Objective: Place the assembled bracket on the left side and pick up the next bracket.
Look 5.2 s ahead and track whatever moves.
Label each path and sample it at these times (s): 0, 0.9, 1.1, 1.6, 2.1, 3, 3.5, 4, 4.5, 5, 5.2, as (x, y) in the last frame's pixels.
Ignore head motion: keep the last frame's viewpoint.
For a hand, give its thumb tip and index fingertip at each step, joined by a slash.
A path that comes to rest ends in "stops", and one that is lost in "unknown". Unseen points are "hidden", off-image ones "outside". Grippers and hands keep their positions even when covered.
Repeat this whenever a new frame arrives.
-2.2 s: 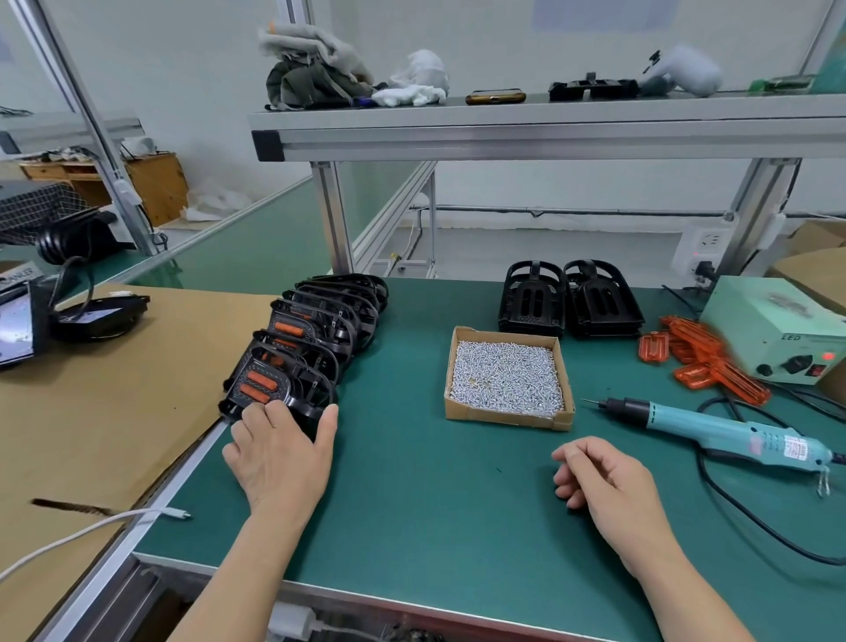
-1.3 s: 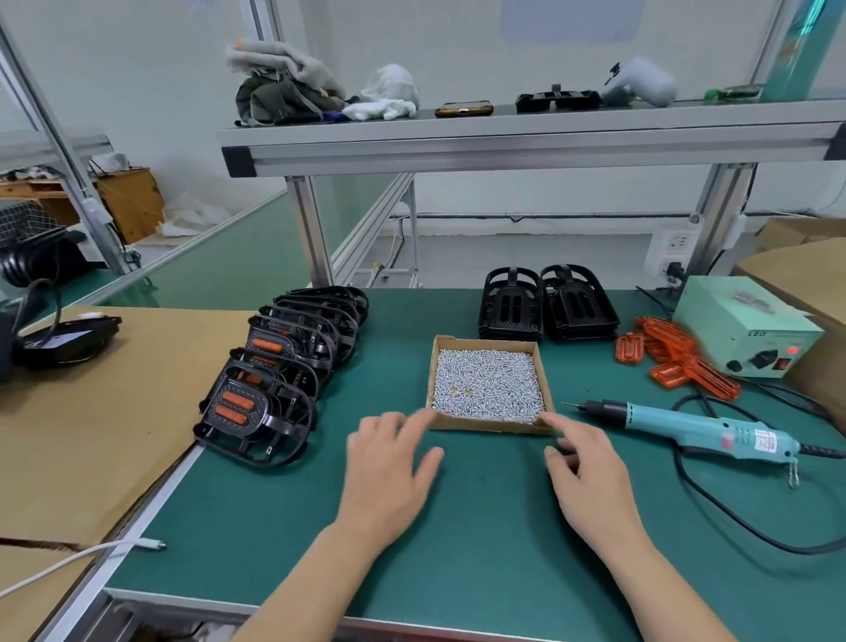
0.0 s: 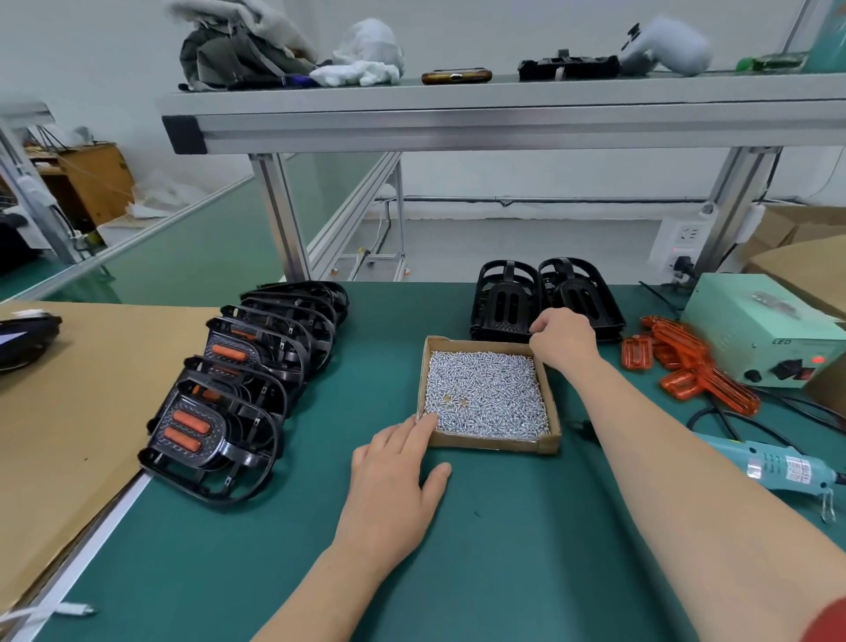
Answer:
black plastic pedal bracket: (506, 297) (511, 309) (510, 340) (532, 429) (502, 456) (509, 520) stops
orange reflector: (731, 392) (731, 392) (731, 392) (731, 392) (731, 392) (731, 392) (731, 392) (717, 383) (704, 374) (619, 397) (565, 430)
left hand: (441, 457)/(432, 409) (443, 456)/(419, 392) (447, 456)/(417, 388) (508, 460)/(498, 439) (434, 455)/(457, 468) (449, 486)/(438, 459) (458, 481)/(453, 448) (457, 478)/(454, 446) (454, 478)/(452, 448) (456, 479)/(450, 443) (473, 490)/(458, 443)
right hand: (543, 338)/(531, 331) (555, 324)/(555, 317) (561, 353)/(560, 343) (572, 450)/(572, 437) (592, 468)/(603, 426) (586, 485)/(565, 462) (636, 414)/(627, 393) (709, 392)/(729, 376) (708, 387)/(696, 368) (591, 408)/(585, 389) (541, 439)/(533, 422)

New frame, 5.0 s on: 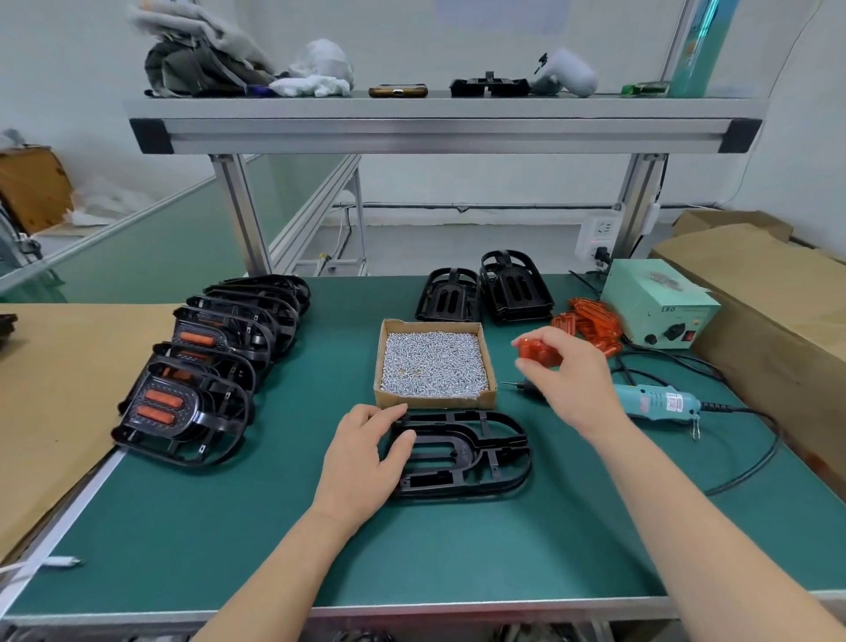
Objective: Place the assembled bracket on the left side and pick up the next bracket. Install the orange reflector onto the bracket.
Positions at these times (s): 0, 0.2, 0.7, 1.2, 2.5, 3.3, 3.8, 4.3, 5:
black plastic pedal bracket: (457, 454) (458, 455) (447, 470) stops
orange reflector: (538, 351) (494, 376) (446, 424) (436, 425) (447, 412) (473, 434) (443, 416) (438, 414) (454, 405)
left hand: (410, 431)/(405, 403) (424, 436)/(411, 401) (427, 440)/(411, 386) (432, 443)/(416, 415) (457, 432)/(419, 411) (461, 393)/(468, 381) (412, 415)/(427, 394) (407, 411)/(421, 367) (434, 417)/(430, 376)
right hand: (519, 363)/(513, 348) (477, 388)/(469, 373) (455, 428)/(442, 429) (478, 420)/(444, 395) (465, 423)/(457, 423) (486, 415)/(487, 431) (480, 422)/(483, 395) (447, 447)/(461, 391) (468, 427)/(472, 385)

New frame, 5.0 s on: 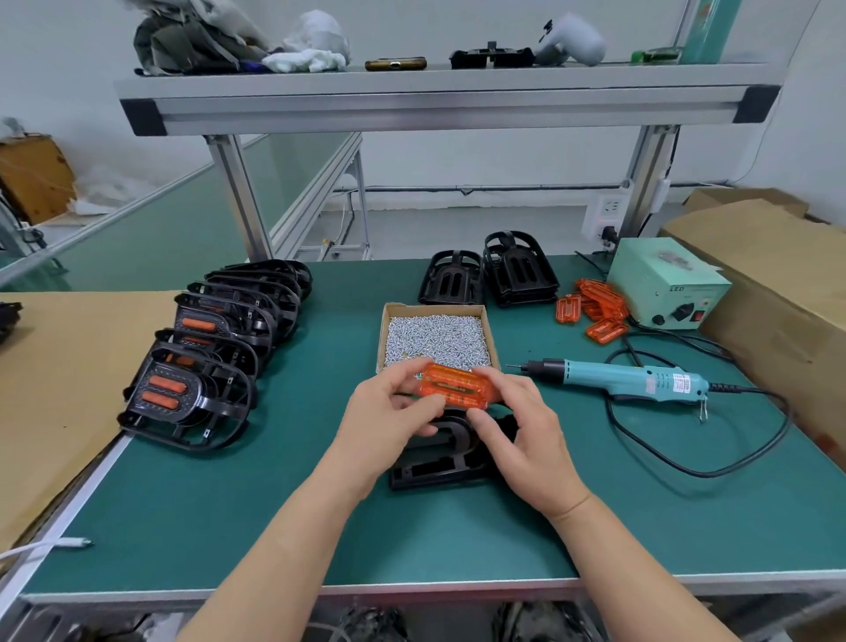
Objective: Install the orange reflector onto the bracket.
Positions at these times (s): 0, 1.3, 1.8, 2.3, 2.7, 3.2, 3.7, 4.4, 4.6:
black plastic pedal bracket: (451, 450) (452, 445) (451, 444) (450, 445) (451, 442) (452, 436) (471, 423) stops
orange reflector: (456, 388) (430, 427) (429, 440) (429, 438) (431, 436) (435, 428) (437, 420) (453, 413) (453, 413)
left hand: (436, 400)/(432, 359) (421, 444)/(417, 414) (417, 455)/(415, 428) (420, 459)/(415, 430) (407, 456)/(419, 429) (415, 445)/(424, 417) (415, 447)/(423, 425) (530, 356)/(528, 334) (570, 377)/(561, 363)
right hand: (471, 410)/(474, 368) (484, 401)/(476, 374) (484, 400)/(474, 384) (453, 426)/(451, 436) (456, 424)/(453, 438) (465, 418)/(469, 444) (473, 408)/(465, 428) (635, 401)/(626, 395) (628, 402)/(617, 398)

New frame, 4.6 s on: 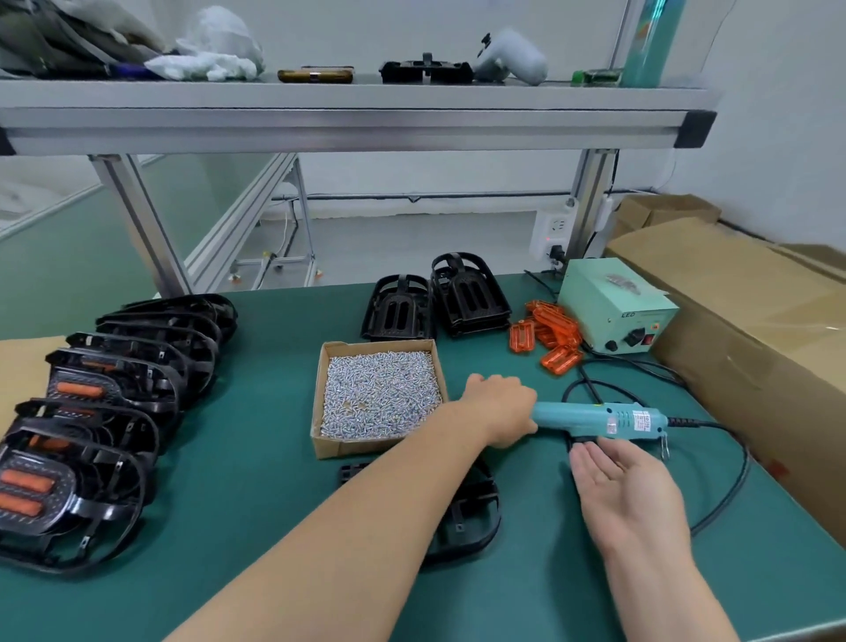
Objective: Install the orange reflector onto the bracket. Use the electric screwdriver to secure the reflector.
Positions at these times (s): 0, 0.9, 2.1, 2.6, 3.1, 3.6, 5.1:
black plastic pedal bracket: (443, 516) (443, 516) (443, 516) (443, 516) (443, 516) (443, 516) (420, 515)
teal electric screwdriver: (578, 418) (569, 373) (559, 390) (566, 375) (565, 373) (564, 382) (545, 395)
small silver screw: hidden hidden hidden (428, 435) (421, 439) (428, 447) (415, 488)
left hand: (533, 417)/(522, 400) (470, 361)/(459, 358) (384, 389)/(392, 395) (421, 458)/(422, 444) (421, 461)/(420, 443) (426, 459)/(426, 455) (374, 490)/(385, 489)
right hand: (595, 446)/(584, 441) (578, 337)/(570, 357) (563, 342)/(557, 357) (574, 318)/(572, 334) (560, 319)/(566, 335) (562, 327)/(564, 344) (529, 351)/(535, 368)

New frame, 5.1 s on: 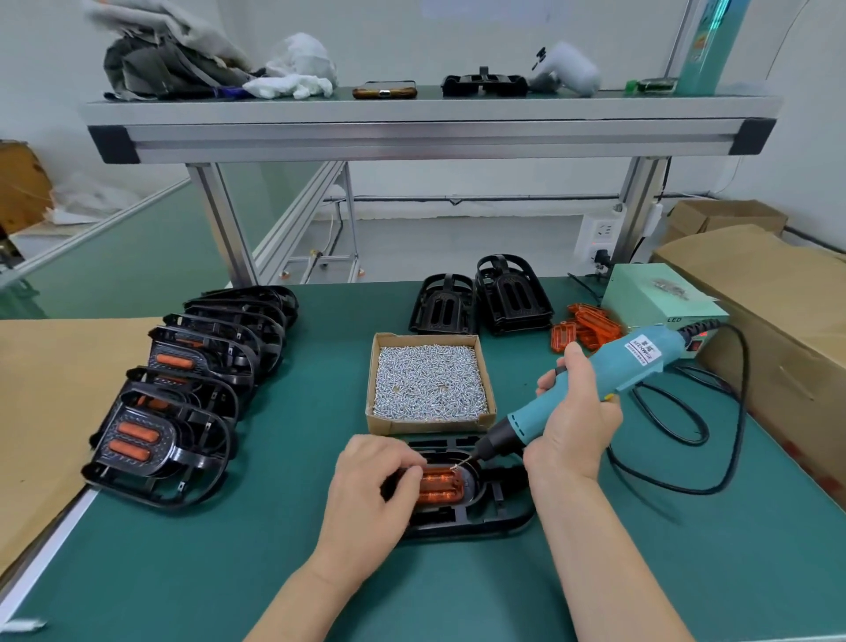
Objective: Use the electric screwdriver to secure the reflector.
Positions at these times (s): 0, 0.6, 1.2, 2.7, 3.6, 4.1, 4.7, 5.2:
teal electric screwdriver: (582, 388) (566, 378) (546, 372) (552, 349) (567, 400) stops
left hand: (418, 466)/(428, 465) (434, 493)/(448, 493) (431, 493)/(445, 495) (433, 491)/(442, 498) (425, 453)/(434, 449) (436, 398)/(442, 400) (421, 388)/(425, 398) (431, 396)/(430, 400)
right hand: (567, 348)/(573, 364) (537, 347)/(536, 377) (510, 345)/(510, 372) (509, 320)/(515, 333) (592, 356)/(564, 373) stops

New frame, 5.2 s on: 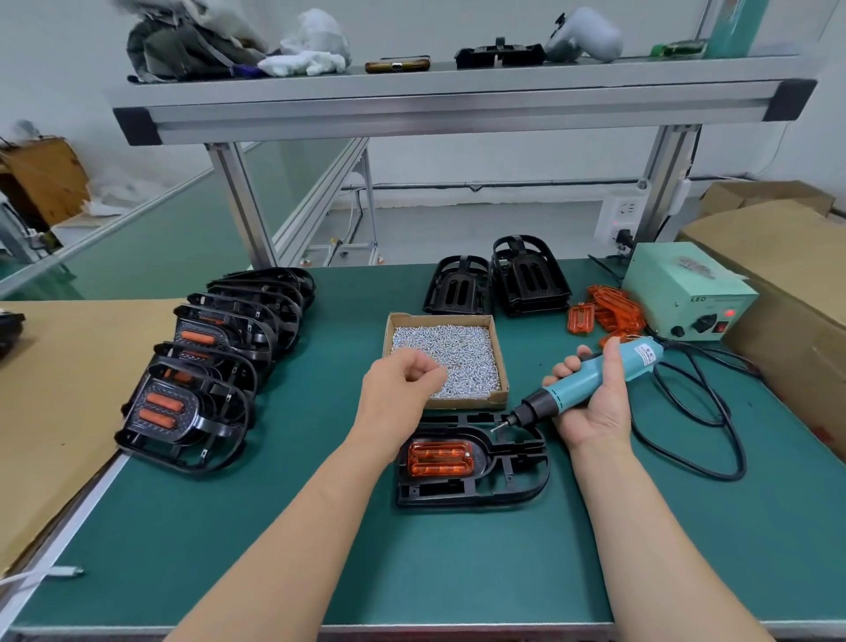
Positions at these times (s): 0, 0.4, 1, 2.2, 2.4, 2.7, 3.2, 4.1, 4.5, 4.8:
teal electric screwdriver: (586, 380) (589, 372) (600, 358) (586, 380) (581, 376) (574, 370) (520, 349) (467, 341) (456, 339) (457, 339)
small silver screw: hidden (446, 419) (455, 421) (456, 431) (451, 431) (436, 444) hidden hidden hidden hidden
left hand: (441, 372)/(440, 375) (443, 422)/(436, 410) (454, 436)/(447, 423) (443, 441)/(441, 383) (438, 440)/(426, 384) (389, 422)/(374, 443) (404, 436)/(381, 455) (402, 438)/(382, 457) stops
right hand: (609, 335)/(582, 352) (609, 323)/(588, 344) (609, 301)/(597, 322) (584, 327)/(585, 346) (577, 325)/(580, 342) (565, 318)/(569, 336) (492, 310)/(498, 332) (425, 317)/(430, 342) (413, 321)/(420, 343) (413, 327)/(421, 350)

